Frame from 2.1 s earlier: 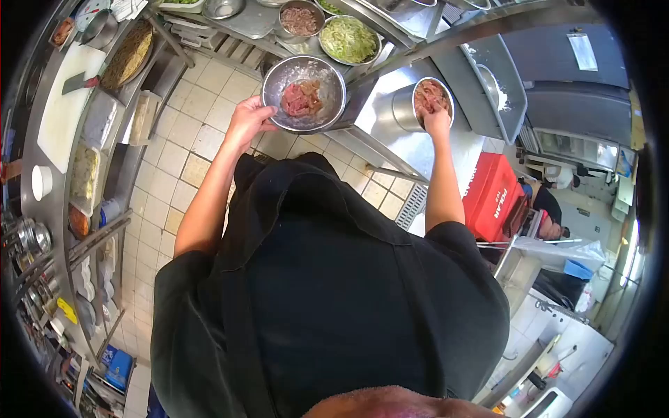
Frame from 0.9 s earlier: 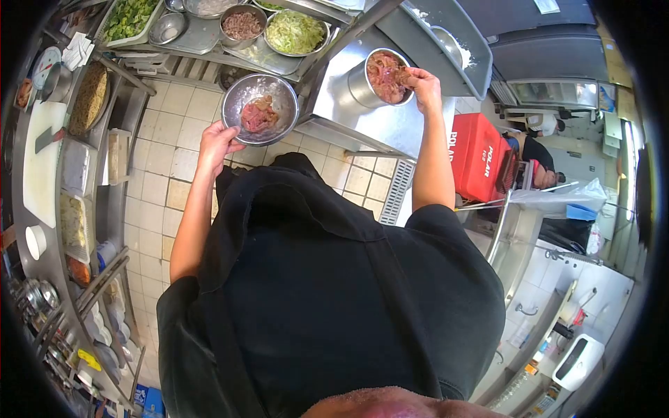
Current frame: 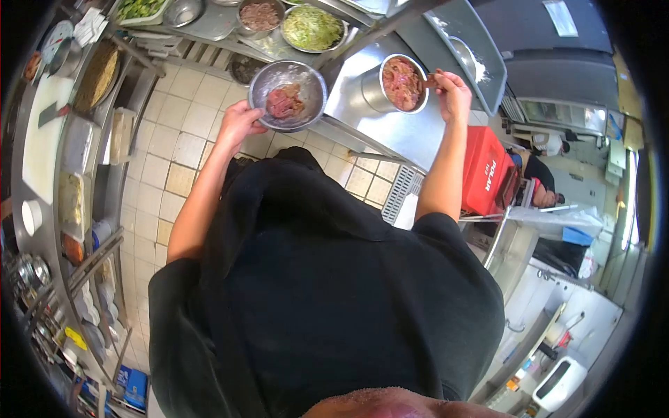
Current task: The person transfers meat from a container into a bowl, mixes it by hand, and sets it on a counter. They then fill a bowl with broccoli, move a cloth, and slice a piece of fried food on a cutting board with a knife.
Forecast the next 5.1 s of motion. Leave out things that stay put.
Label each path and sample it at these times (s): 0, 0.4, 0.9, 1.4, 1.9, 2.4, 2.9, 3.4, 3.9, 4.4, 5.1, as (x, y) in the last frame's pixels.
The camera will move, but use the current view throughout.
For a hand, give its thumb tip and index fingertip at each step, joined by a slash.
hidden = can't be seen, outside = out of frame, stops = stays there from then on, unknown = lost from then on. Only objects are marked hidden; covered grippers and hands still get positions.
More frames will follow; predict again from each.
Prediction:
steel mixing bowl with raw meat: (287, 95) (257, 79) (86, 82) hidden hidden (38, 164) (99, 270) (164, 295) (146, 306) (130, 327) (102, 355)
piece of raw meat: (431, 83) (259, 82) hidden hidden hidden hidden hidden hidden hidden hidden hidden
left hand: (262, 110)/(265, 108) (236, 97)/(240, 96) (81, 108)/(84, 110) unknown
right hand: (439, 75)/(442, 73) (275, 81)/(274, 70) (239, 69)/(240, 67) (169, 62)/(171, 63) (153, 64)/(155, 65) unknown

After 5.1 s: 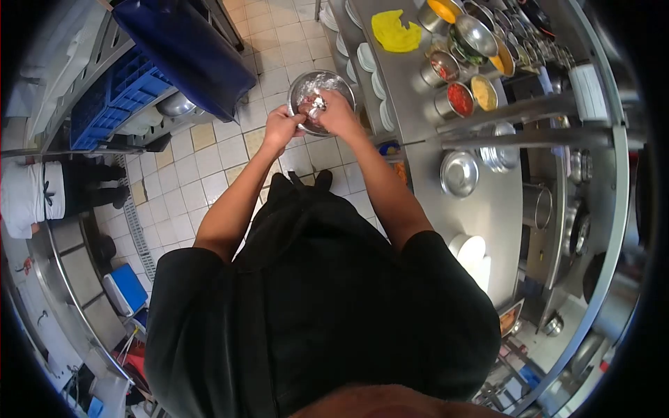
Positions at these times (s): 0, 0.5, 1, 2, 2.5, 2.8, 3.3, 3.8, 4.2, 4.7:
steel mixing bowl with raw meat: (321, 101) (302, 36) outside outside outside outside outside outside outside outside
left hand: (304, 117)/(303, 117) (291, 47)/(287, 48) outside outside outside outside outside outside outside outside
right hand: (319, 105)/(318, 92) (308, 44)/(309, 33) outside outside outside outside outside outside outside outside

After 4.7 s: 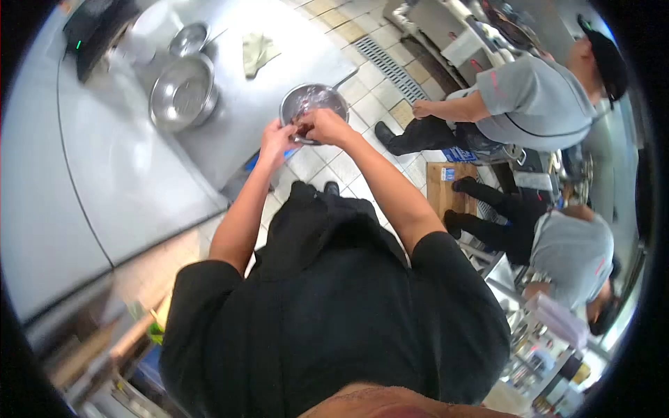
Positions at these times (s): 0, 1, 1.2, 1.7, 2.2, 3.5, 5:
steel mixing bowl with raw meat: (314, 113) (407, 341) (398, 380) (409, 404) (428, 411) (505, 405) (510, 396)
left hand: (293, 127)/(293, 123) (405, 332)/(408, 330) (400, 371)/(401, 369) (412, 398)/(411, 398) (431, 407)/(431, 406) (506, 403)/(506, 402) (512, 398)/(511, 395)
right hand: (306, 130)/(299, 123) (396, 334)/(407, 331) (393, 376)/(396, 375) (403, 411)/(405, 410) (428, 417)/(430, 417) (460, 403)/(460, 402) (477, 388)/(476, 385)

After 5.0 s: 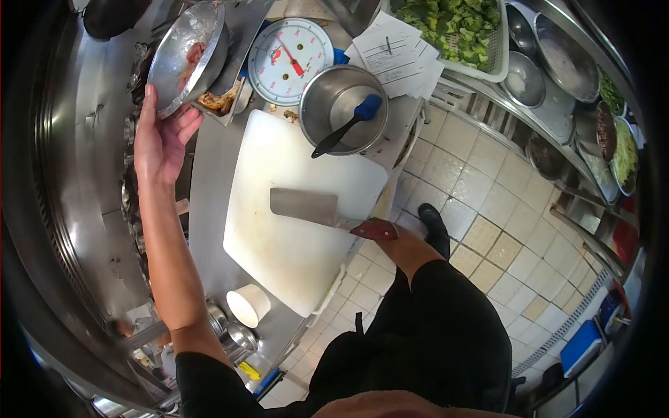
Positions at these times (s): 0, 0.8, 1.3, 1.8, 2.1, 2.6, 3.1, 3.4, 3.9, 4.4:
steel mixing bowl with raw meat: (188, 57) (197, 55) (247, 122) (292, 317) (296, 354) (278, 348) (281, 337) (280, 334) (274, 340) (273, 364)
empty steel mixing bowl: (204, 324) (204, 324) (204, 324) (204, 324) (204, 324) (204, 324) (204, 324) (203, 324) (198, 326) (231, 384)
left hand: (149, 88)/(178, 88) (133, 97)/(170, 99) (205, 211)/(200, 206) (280, 372)/(279, 369) (289, 395)/(290, 397) (265, 385)/(266, 384) (264, 372)/(267, 367) (209, 340)/(214, 338) (196, 339)/(195, 336) (236, 393)/(235, 392)
right hand: (351, 235)/(350, 232) (484, 187)/(483, 183) (278, 241)/(268, 205) (276, 368)/(270, 365) (288, 395)/(286, 395) (271, 373)/(270, 372) (263, 364)/(262, 359) (268, 360)/(271, 357) (263, 364)/(266, 360) (271, 384)/(271, 379)

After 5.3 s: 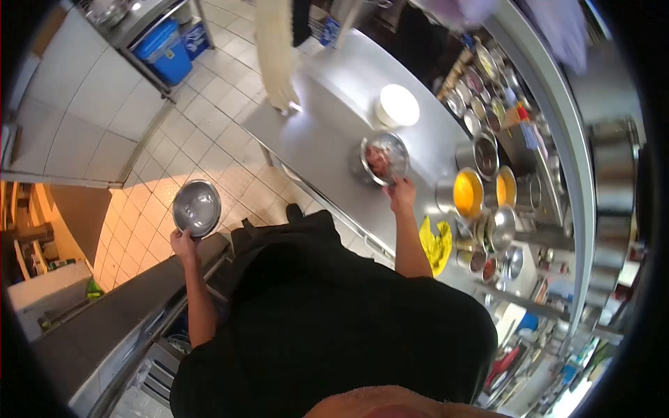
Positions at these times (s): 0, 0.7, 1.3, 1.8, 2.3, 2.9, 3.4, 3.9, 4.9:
steel mixing bowl with raw meat: (384, 158) (221, 88) (195, 16) outside outside outside outside outside hidden
empty steel mixing bowl: (197, 208) (151, 75) (122, 36) (113, 5) (112, 14) (112, 14) (112, 14) (112, 14) hidden
left hand: (188, 228)/(185, 226) (138, 90)/(137, 89) (112, 46)/(111, 48) (109, 11)/(105, 16) outside outside/(124, 0) outside (134, 11)/(136, 8) (202, 67)/(210, 66)
right hand: (396, 176)/(396, 176) (233, 93)/(234, 95) (200, 16)/(203, 17) outside outside outside/(211, 2) (219, 20)/(221, 22) (221, 52)/(224, 54) (202, 228)/(207, 228)

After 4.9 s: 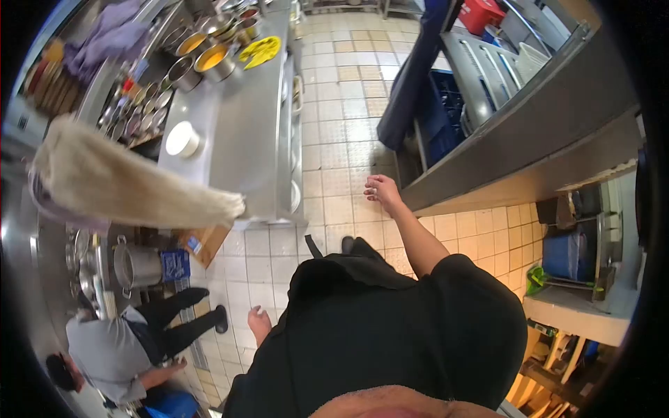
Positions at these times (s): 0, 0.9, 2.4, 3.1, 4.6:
left hand: (264, 312)/(258, 306) (328, 46)/(329, 43) (354, 9)/(350, 10) (448, 3)/(446, 4) (490, 15)/(487, 15)
right hand: (370, 180)/(368, 179) (380, 67)/(378, 69) (450, 40)/(448, 41) (481, 47)/(480, 48) (579, 76)/(578, 77)

